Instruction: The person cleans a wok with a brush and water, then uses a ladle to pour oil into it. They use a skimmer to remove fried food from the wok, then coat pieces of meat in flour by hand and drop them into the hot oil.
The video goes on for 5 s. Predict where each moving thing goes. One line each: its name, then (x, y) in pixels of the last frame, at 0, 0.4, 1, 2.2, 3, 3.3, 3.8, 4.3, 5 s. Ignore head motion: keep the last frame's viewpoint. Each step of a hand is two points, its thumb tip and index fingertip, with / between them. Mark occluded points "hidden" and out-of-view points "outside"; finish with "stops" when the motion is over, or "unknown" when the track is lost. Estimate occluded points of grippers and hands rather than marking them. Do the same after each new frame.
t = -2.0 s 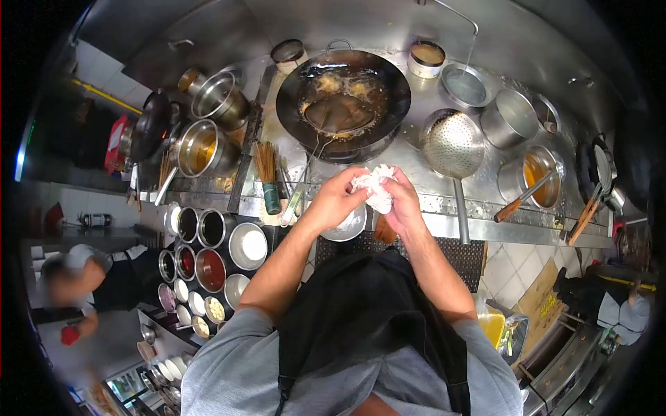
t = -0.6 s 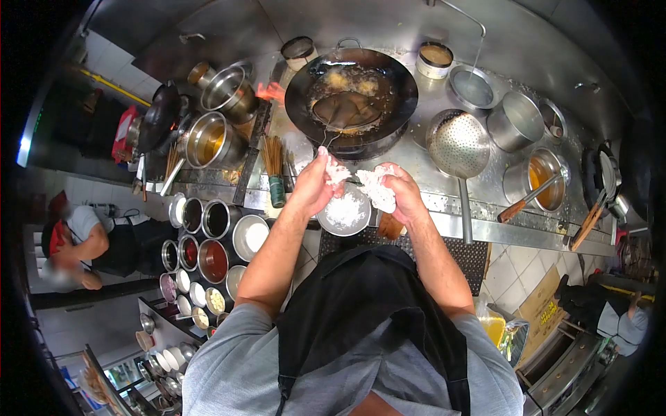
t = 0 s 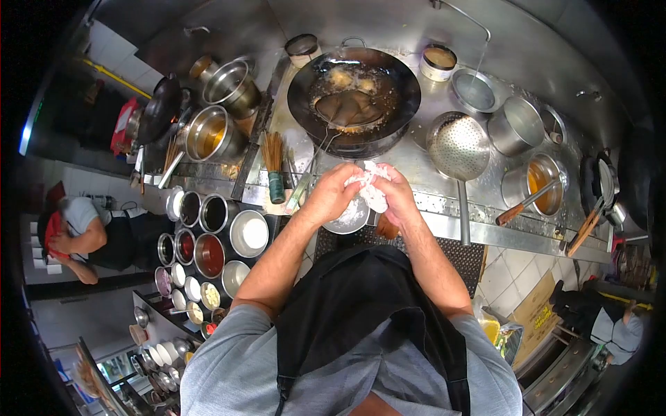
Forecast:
handful of flour-coated meat: (373, 187) (385, 191) (417, 195) (378, 189) (348, 196) (362, 193) (359, 190) (377, 190) (444, 209)
flour-coated meat piece: (352, 180) (321, 170) (329, 163) hidden hidden hidden hidden hidden hidden
flour-coated meat piece: hidden hidden hidden hidden hidden (315, 174) (335, 186) (315, 172) (382, 117)
left hand: (361, 180)/(359, 169) (321, 161)/(323, 158) (330, 148)/(334, 156) (367, 182)/(377, 162) (334, 188)/(339, 177) (322, 179)/(327, 169) (344, 188)/(346, 179) (316, 176)/(318, 159) (394, 120)/(379, 123)
right hand: (373, 174)/(368, 164) (385, 182)/(381, 170) (420, 182)/(418, 172) (379, 185)/(373, 170) (354, 192)/(349, 175) (366, 191)/(360, 172) (360, 181)/(359, 167) (377, 180)/(376, 165) (452, 198)/(452, 188)

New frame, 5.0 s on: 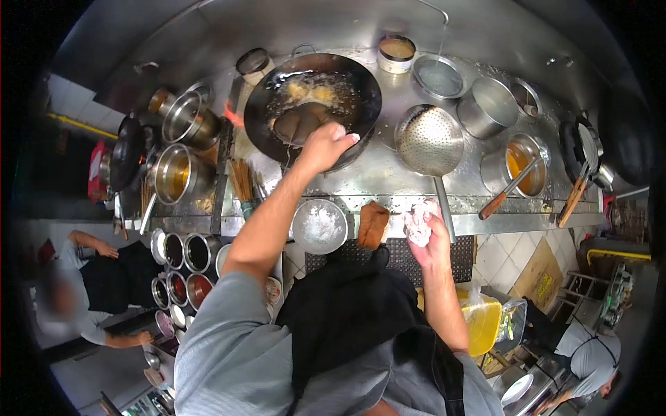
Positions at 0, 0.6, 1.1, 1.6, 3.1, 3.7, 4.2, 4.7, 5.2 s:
handful of flour-coated meat: (419, 223) (392, 214) (327, 217) (324, 216) (334, 220) (349, 213) (367, 206) (371, 207) (333, 210)
flour-coated meat piece: hidden hidden hidden hidden (302, 221) (270, 222) (257, 153) (268, 102) hidden
left hand: (354, 134)/(339, 139) (306, 114)/(312, 107) (310, 221)/(308, 213) (296, 211)/(301, 204) (306, 222)/(306, 211) (273, 214)/(273, 204) (260, 152)/(260, 159) (242, 89)/(241, 81) (323, 209)/(321, 195)
right hand: (426, 211)/(425, 199) (404, 218)/(396, 188) (329, 216)/(326, 193) (322, 224)/(319, 197) (326, 218)/(322, 209) (340, 207)/(338, 202) (369, 202)/(366, 189) (378, 208)/(375, 189) (339, 207)/(334, 189)

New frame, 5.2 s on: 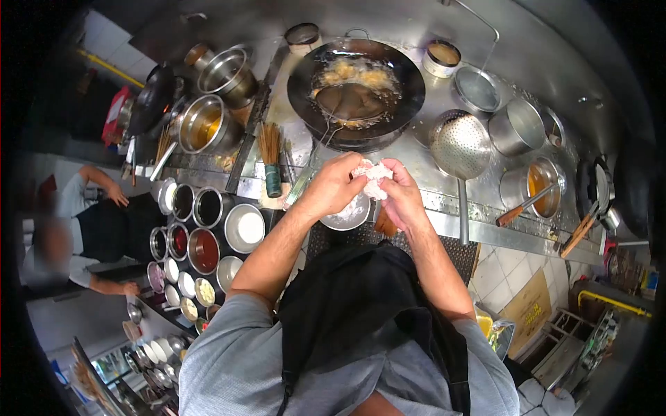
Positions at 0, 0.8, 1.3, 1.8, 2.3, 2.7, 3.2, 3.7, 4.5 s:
handful of flour-coated meat: (375, 180) (387, 184) (403, 183) (442, 201) (419, 194) (378, 198) (374, 195) (379, 192) (348, 181)
flour-coated meat piece: hidden (349, 177) (347, 180) (398, 97) hidden hidden hidden hidden hidden
left hand: (367, 175)/(368, 162) (352, 181)/(354, 177) (349, 169)/(354, 167) (400, 98)/(400, 91) (381, 119)/(385, 113) (369, 201)/(375, 185) (354, 192)/(360, 184) (333, 171)/(338, 166) (342, 183)/(344, 181)
right hand: (380, 179)/(378, 161) (390, 178)/(390, 163) (409, 181)/(406, 165) (447, 210)/(450, 185) (420, 192)/(420, 180) (380, 194)/(379, 187) (381, 200)/(376, 181) (375, 192)/(368, 172) (350, 181)/(351, 180)

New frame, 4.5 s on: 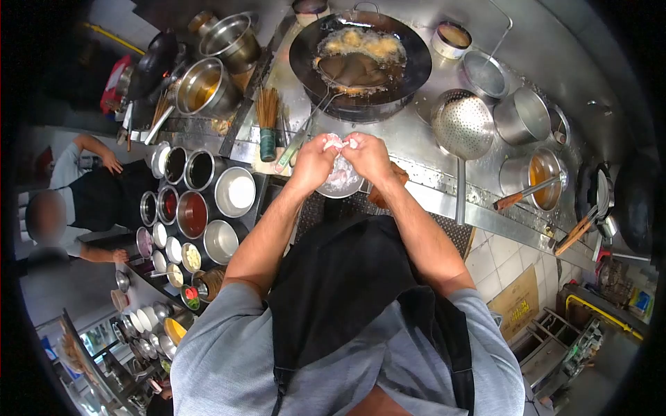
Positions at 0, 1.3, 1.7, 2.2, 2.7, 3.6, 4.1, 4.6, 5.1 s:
handful of flour-coated meat: (343, 144) (463, 208) (466, 208) (471, 223) (443, 204) (387, 183) (350, 164) (382, 170) (378, 166)
flour-coated meat piece: (331, 142) (370, 31) hidden hidden hidden hidden hidden hidden hidden
flour-coated meat piece: hidden hidden hidden hidden hidden hidden hidden (324, 150) (343, 154)
left hand: (337, 145)/(339, 143) (361, 25)/(359, 22) (371, 157)/(373, 153) (377, 167)/(375, 158) (338, 170)/(337, 165) (342, 162)/(344, 158) (338, 164)/(342, 149) (322, 155)/(325, 134) (350, 155)/(357, 143)
right hand: (346, 143)/(347, 143) (469, 198)/(467, 196) (470, 196)/(467, 194) (474, 212)/(470, 210) (442, 195)/(441, 189) (379, 176)/(379, 172) (348, 170)/(349, 157) (375, 164)/(374, 158) (375, 161)/(373, 155)

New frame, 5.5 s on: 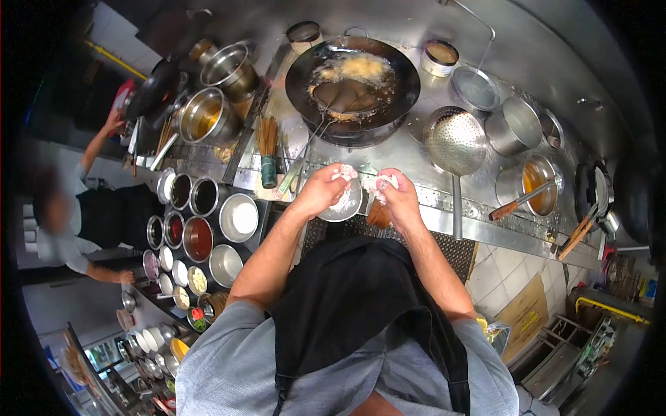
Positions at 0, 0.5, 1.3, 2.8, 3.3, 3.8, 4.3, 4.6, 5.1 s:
handful of flour-coated meat: (382, 185) (427, 194) (360, 174) (414, 179) (394, 171) (371, 172) (376, 177) (374, 175) (385, 172)
flour-coated meat piece: (344, 175) (391, 96) hidden hidden hidden hidden hidden hidden hidden
flour-coated meat piece: hidden hidden (340, 166) (314, 80) hidden hidden hidden hidden hidden
left hand: (348, 178)/(351, 178) (391, 97)/(392, 95) (341, 170)/(346, 166) (317, 85)/(313, 77) (310, 53)/(314, 48) (362, 173)/(368, 157) (362, 178)/(368, 168) (366, 175)/(365, 165) (351, 167)/(354, 169)
right hand: (378, 179)/(376, 173) (436, 197)/(429, 180) (363, 174)/(362, 159) (417, 175)/(416, 166) (400, 174)/(394, 161) (375, 175)/(374, 159) (383, 177)/(378, 162) (370, 176)/(371, 169) (388, 173)/(380, 159)

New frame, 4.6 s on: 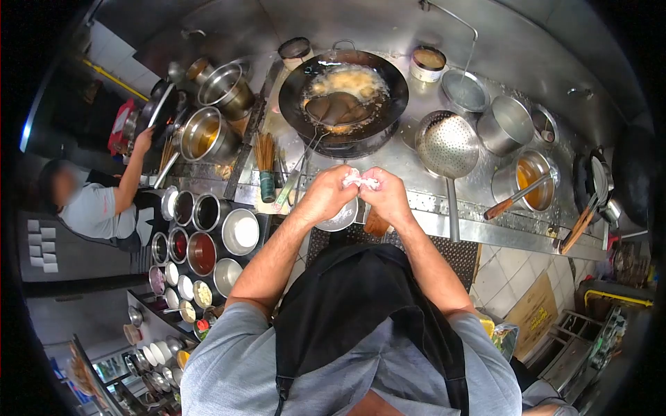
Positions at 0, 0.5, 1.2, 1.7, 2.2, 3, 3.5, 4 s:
handful of flour-coated meat: (363, 182) (375, 179) (354, 180) (352, 177) (363, 188) (367, 181) (359, 174) (427, 202)
flour-coated meat piece: hidden (337, 176) (335, 175) (342, 175) (322, 171) (336, 167) (350, 167) (384, 104)
left hand: (355, 182)/(354, 173) (340, 176)/(344, 178) (339, 179)/(341, 175) (347, 178)/(351, 178) (324, 175)/(327, 158) (330, 159)/(340, 155) (353, 161)/(358, 165) (380, 110)/(382, 98)
right hand: (360, 184)/(360, 177) (377, 179)/(369, 167) (358, 183)/(355, 183) (355, 181)/(356, 180) (366, 179)/(359, 178) (369, 168)/(361, 167) (353, 173)/(352, 170) (426, 203)/(430, 188)

